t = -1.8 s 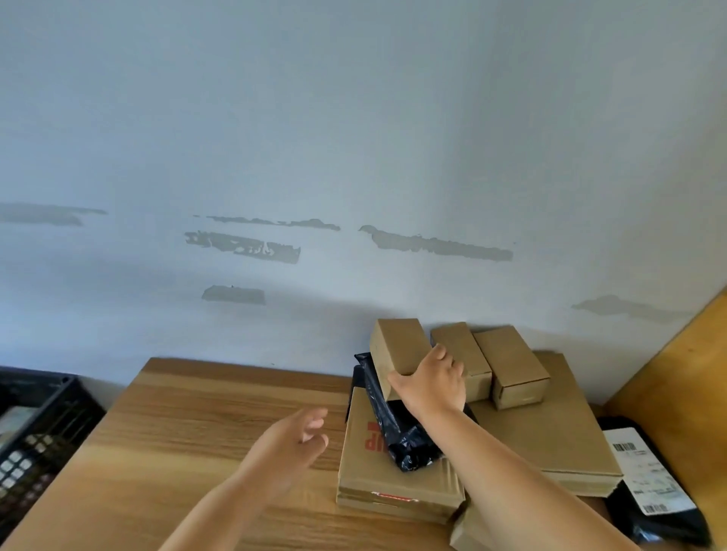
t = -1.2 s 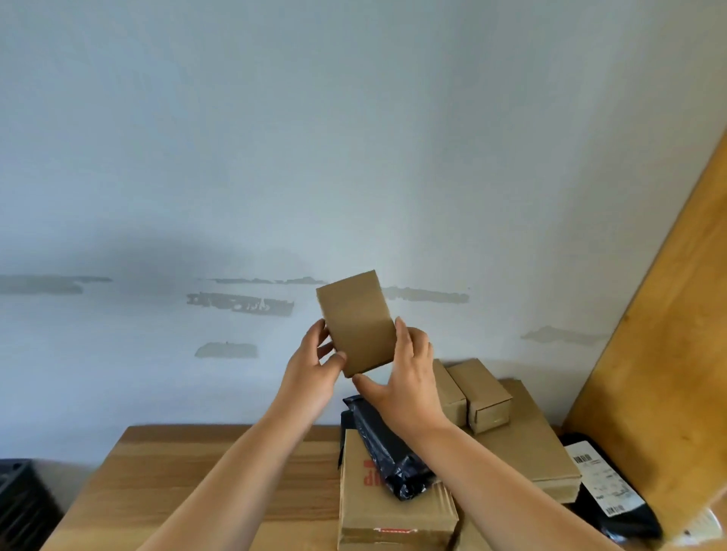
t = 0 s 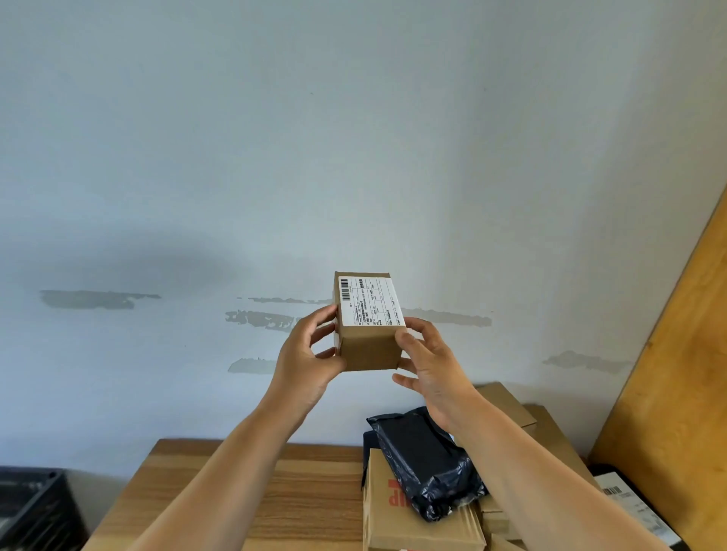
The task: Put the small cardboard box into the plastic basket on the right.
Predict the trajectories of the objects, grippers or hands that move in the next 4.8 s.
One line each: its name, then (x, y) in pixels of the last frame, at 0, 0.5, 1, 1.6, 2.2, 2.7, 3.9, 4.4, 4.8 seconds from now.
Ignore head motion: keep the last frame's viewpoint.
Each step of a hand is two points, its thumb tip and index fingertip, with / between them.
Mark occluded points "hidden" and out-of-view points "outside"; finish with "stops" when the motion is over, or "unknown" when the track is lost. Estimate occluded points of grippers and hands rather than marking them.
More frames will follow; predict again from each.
small brown cardboard box with white label: (369, 320) (381, 309) (370, 326) (373, 344) (274, 441) outside outside outside outside
left hand: (357, 353)/(343, 302) (350, 337)/(348, 301) (354, 339)/(327, 307) (327, 328)/(318, 315) (225, 483)/(227, 454) outside outside outside outside
right hand: (394, 330)/(393, 323) (385, 367)/(406, 321) (384, 368)/(423, 304) (397, 376)/(411, 304) (292, 482)/(307, 392) outside outside outside outside

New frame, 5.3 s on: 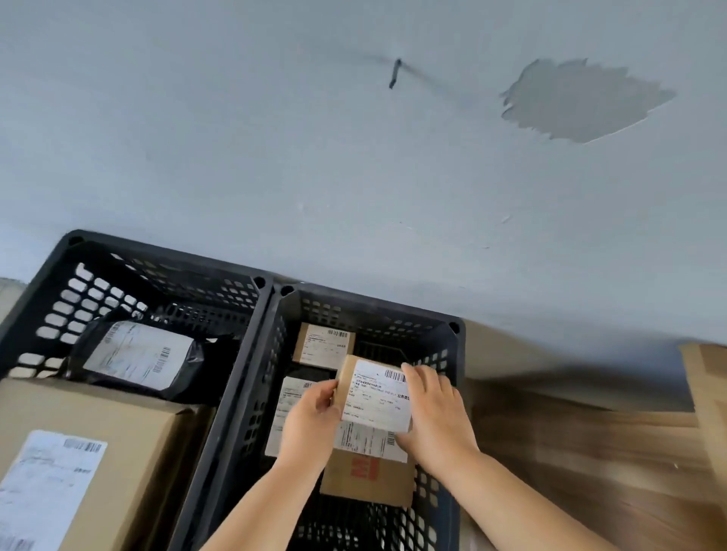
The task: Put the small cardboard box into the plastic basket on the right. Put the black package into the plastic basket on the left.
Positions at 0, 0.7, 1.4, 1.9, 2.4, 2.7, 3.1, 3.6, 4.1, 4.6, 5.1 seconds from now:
small brown cardboard box with white label: (376, 394) (387, 358) (382, 358) (378, 359) (379, 360) (379, 360) (379, 360) (379, 360) (379, 360) (379, 360) hidden
left hand: (339, 400)/(345, 382) (353, 363)/(351, 344) (353, 362)/(350, 346) (338, 367)/(336, 361) (343, 415)/(336, 401) (348, 424)/(348, 425) (346, 418)/(344, 402) (404, 428)/(401, 394) outside unknown
right hand: (391, 430)/(401, 356) (396, 391)/(398, 336) (365, 375)/(384, 342) (347, 384)/(361, 363) (354, 408)/(370, 365) (359, 411)/(377, 366) (382, 421)/(378, 375) (476, 472)/(493, 406) outside unknown

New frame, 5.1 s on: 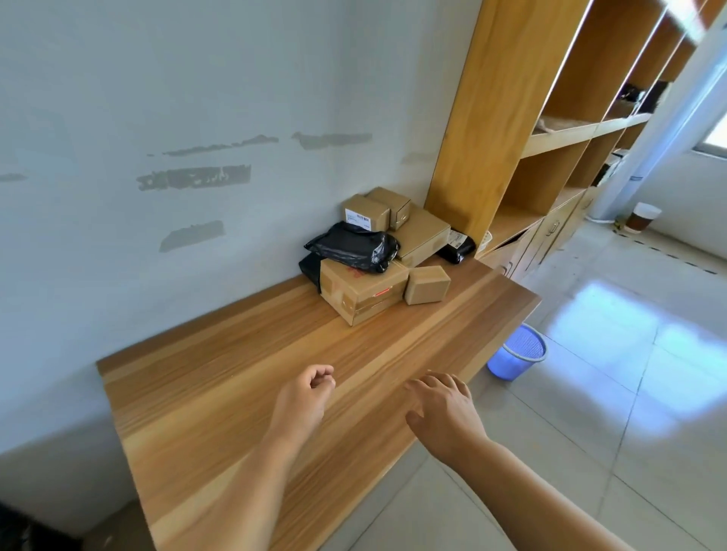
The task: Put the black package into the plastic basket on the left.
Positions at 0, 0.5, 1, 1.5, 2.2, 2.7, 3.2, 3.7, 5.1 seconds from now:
black plastic package with white label: (354, 247) (354, 247) (354, 247) (353, 245) (365, 279) (355, 285) (328, 183) (321, 105) (336, 110)
left hand: (330, 376)/(337, 370) (355, 289)/(360, 287) (343, 270)/(342, 268) (351, 280)/(351, 272) (355, 280)/(346, 285) (356, 279)/(341, 266) (331, 193)/(314, 165) (318, 111)/(316, 81) (352, 134)/(340, 89)
right hand: (408, 403)/(398, 373) (410, 299)/(400, 287) (388, 258)/(376, 253) (372, 264)/(372, 255) (371, 267)/(372, 274) (377, 267)/(372, 254) (363, 171)/(362, 180) (384, 86)/(361, 102) (379, 119)/(377, 101)

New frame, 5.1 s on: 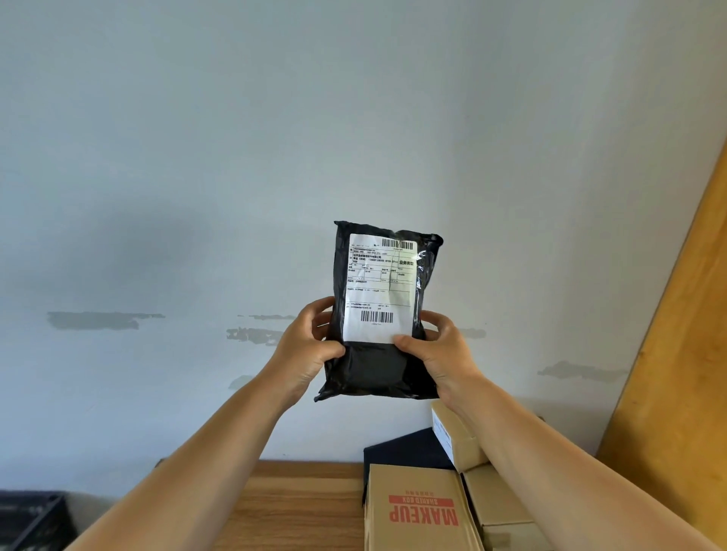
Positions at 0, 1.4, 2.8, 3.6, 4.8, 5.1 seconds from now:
black plastic package with white label: (379, 311) (42, 527) hidden outside outside outside
left hand: (340, 351)/(341, 301) outside unknown
right hand: (390, 338)/(412, 313) outside/(103, 494) unknown

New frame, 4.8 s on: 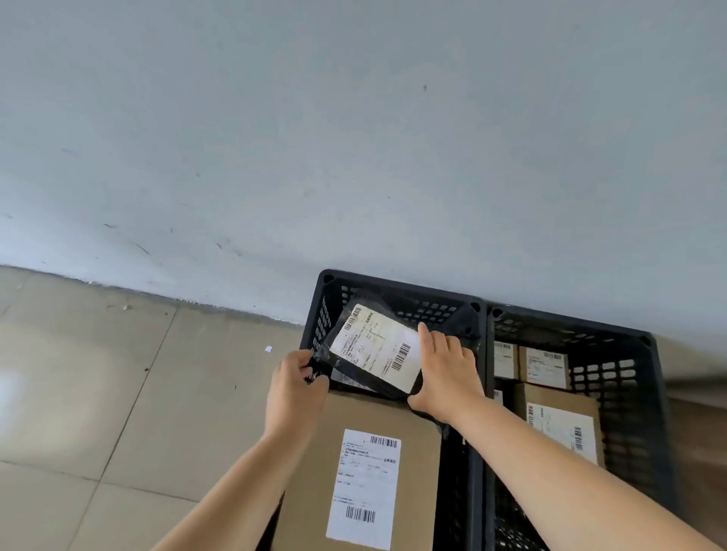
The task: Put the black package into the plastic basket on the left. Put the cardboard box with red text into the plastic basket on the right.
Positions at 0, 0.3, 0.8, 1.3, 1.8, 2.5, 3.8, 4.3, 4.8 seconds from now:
black plastic package with white label: (381, 347) (372, 357) (373, 371) (374, 373) (379, 374) (379, 374) hidden hidden hidden
left hand: (319, 376)/(311, 350) (326, 358)/(347, 322) (330, 367)/(351, 329) (346, 382)/(353, 325) (339, 363)/(355, 329) (618, 400)/(634, 365) unknown
right hand: (406, 391)/(422, 317) (399, 376)/(387, 312) (380, 377)/(389, 335) (386, 389)/(387, 339) (421, 371)/(416, 341) outside unknown

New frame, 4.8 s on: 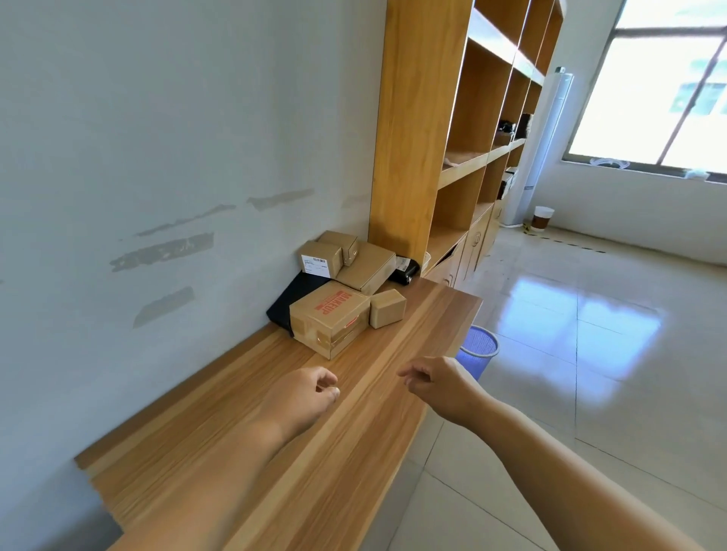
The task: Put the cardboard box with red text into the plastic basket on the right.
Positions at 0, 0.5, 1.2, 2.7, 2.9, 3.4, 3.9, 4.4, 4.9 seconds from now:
cardboard box with red MAKEUP text: (329, 318) (329, 318) (329, 318) (297, 253) (294, 219) (306, 188) (313, 179) (314, 179) (307, 176)
left hand: (339, 384)/(339, 374) (397, 340)/(396, 338) (347, 312)/(331, 309) (314, 261)/(303, 254) (311, 233)/(293, 219) (306, 194)/(311, 191) (318, 175)/(322, 175) (314, 190)/(317, 182) (319, 188)/(301, 180)
right hand: (412, 378)/(397, 378) (452, 319)/(442, 322) (399, 289)/(391, 294) (348, 238)/(340, 229) (345, 209)/(336, 196) (365, 161)/(353, 173) (363, 164)/(361, 172) (366, 163)/(355, 171) (362, 171)/(353, 169)

